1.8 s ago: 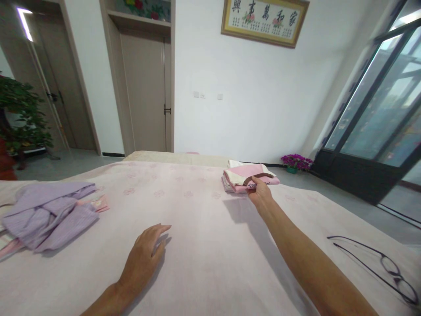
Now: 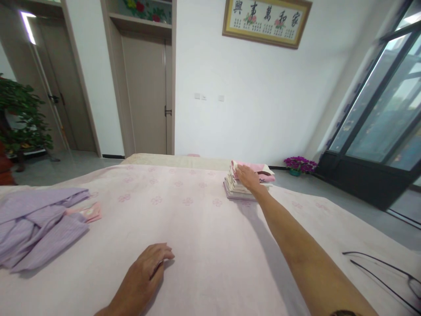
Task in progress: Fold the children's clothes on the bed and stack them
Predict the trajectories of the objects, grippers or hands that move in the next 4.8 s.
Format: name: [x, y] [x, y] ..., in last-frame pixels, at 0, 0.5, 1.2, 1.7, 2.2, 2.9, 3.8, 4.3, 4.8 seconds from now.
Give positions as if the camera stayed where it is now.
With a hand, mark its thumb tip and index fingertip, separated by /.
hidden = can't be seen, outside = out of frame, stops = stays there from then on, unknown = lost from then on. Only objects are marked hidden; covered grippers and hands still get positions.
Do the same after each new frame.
lilac ribbed children's pants: [38, 225] [38, 225] [33, 218] [89, 224] [151, 245] [154, 246] [167, 240] [172, 245] [205, 282]
left hand: [162, 263]/[172, 261] [154, 259]/[167, 256] [59, 243]/[51, 232] [114, 232]/[119, 222] [125, 242]/[127, 224] [111, 234]/[114, 231] [98, 232]/[103, 226] [136, 243]/[143, 236] outside

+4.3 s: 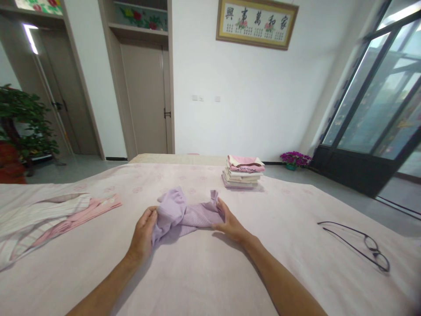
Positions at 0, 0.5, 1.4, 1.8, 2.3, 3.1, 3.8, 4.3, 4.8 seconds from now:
lilac ribbed children's pants: [183, 216] [208, 237] [206, 261] [200, 252] [207, 230] [206, 220] [208, 238] [209, 234] [212, 226]
left hand: [159, 211]/[162, 210] [212, 278]/[215, 287] [197, 235]/[194, 221] [163, 209]/[157, 209] [147, 206]/[143, 204] [157, 202]/[157, 201] [150, 201]/[147, 203] [148, 191]/[141, 192] [158, 187]/[156, 186]
right hand: [213, 227]/[216, 200] [227, 206]/[224, 205] [213, 234]/[199, 229] [214, 241]/[201, 223] unknown

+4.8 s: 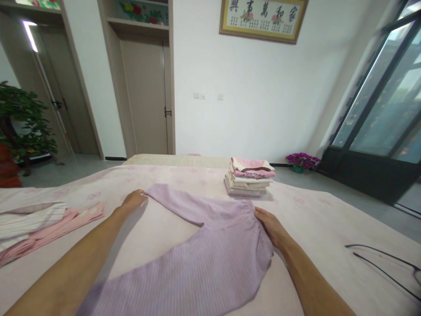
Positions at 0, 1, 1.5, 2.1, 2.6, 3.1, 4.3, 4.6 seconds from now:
lilac ribbed children's pants: [210, 244] [209, 249] [205, 247] [203, 242] [203, 244] [203, 247] [200, 249] [199, 248]
left hand: [148, 194]/[146, 192] [98, 271]/[93, 271] [149, 197]/[146, 198] [148, 187]/[146, 181] [193, 197]/[196, 194] [186, 203]/[186, 194] [159, 203]/[157, 194] [160, 208]/[157, 200]
right hand: [252, 212]/[248, 206] [266, 232]/[265, 222] [239, 222]/[238, 212] stops

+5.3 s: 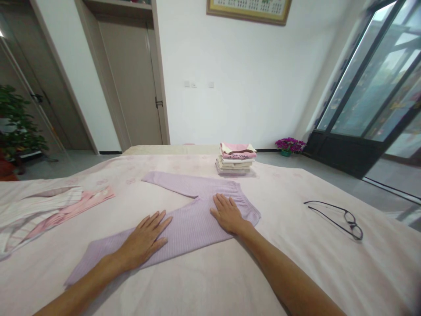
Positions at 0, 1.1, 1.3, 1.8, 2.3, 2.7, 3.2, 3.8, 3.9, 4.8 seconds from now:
left hand: [164, 239]/[171, 220] [109, 228]/[105, 234] [112, 225]/[107, 231] [131, 226]/[135, 213] [131, 235]/[134, 217] [128, 234]/[129, 218] [146, 244]/[153, 222] unknown
right hand: [212, 211]/[214, 199] [224, 206]/[226, 195] [223, 206]/[226, 195] [223, 206]/[226, 195] [223, 206]/[226, 195] [224, 206]/[229, 195] [224, 206]/[229, 195] [221, 190]/[219, 190] [214, 185]/[211, 181] [200, 181]/[197, 181]

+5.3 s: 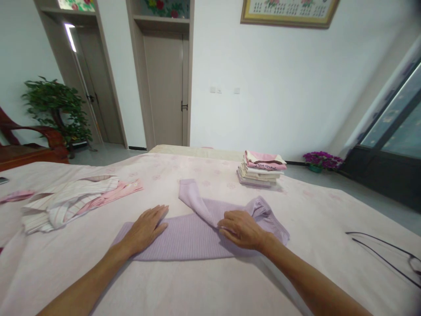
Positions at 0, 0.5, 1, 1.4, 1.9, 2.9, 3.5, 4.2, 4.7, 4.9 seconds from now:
lilac ribbed children's pants: [207, 228] [207, 228] [206, 229] [209, 229] [208, 232] [201, 231] [200, 234] stops
left hand: [167, 224]/[168, 209] [165, 222]/[169, 210] [178, 200]/[183, 199] [196, 202]/[207, 204] [177, 223]/[181, 223] [141, 214]/[139, 208] [124, 237]/[118, 238] [116, 244]/[106, 250] [130, 232]/[121, 233] [135, 224]/[130, 226]
right hand: [223, 231]/[222, 229] [263, 218]/[251, 213] [272, 243]/[256, 233] [272, 244]/[257, 233] [273, 242]/[259, 231] [275, 244]/[259, 229] [278, 244]/[264, 233] [279, 242]/[272, 241] [274, 222]/[276, 225] [273, 224]/[277, 223]

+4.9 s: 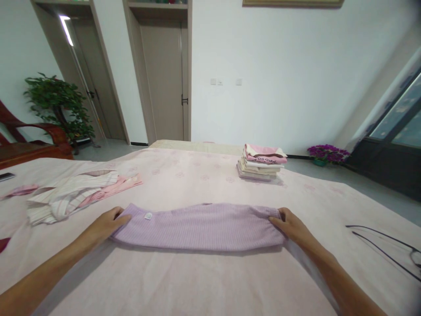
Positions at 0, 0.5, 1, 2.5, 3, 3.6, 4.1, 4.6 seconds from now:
lilac ribbed children's pants: [199, 227] [205, 206] [205, 205] [200, 206] [199, 206] [199, 206] [197, 203] [196, 203]
left hand: [133, 216]/[128, 218] [143, 192]/[139, 190] [168, 194]/[173, 191] [217, 187]/[219, 186] unknown
right hand: [271, 216]/[275, 216] [265, 199]/[267, 198] [252, 200]/[252, 189] [251, 207]/[247, 197] [253, 208]/[248, 197] [253, 208]/[248, 198] [270, 201]/[269, 201] [265, 197]/[267, 201]

